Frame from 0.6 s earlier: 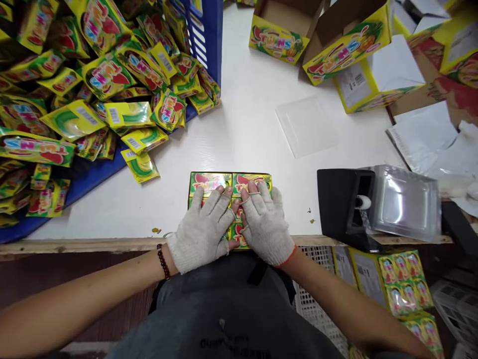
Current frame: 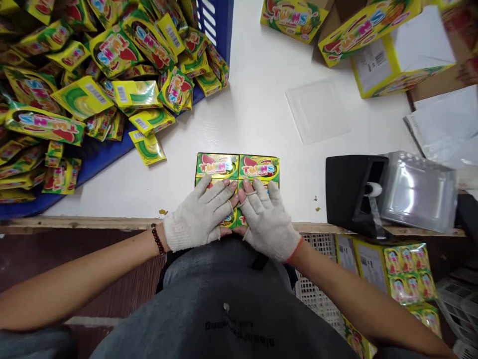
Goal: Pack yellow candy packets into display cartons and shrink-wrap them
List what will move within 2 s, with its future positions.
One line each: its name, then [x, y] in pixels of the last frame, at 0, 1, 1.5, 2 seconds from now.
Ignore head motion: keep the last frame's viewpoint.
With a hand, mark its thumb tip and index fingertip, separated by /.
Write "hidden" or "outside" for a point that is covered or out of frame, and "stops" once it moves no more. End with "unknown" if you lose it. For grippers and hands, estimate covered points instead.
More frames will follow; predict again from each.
clear plastic lid: [317, 111] [314, 103] [279, 121] [229, 147]
left hand: [231, 229]/[240, 200] [242, 226]/[245, 196] [235, 220]/[240, 193] [155, 157]/[167, 134]
right hand: [233, 226]/[234, 192] [312, 112]/[315, 115] unknown

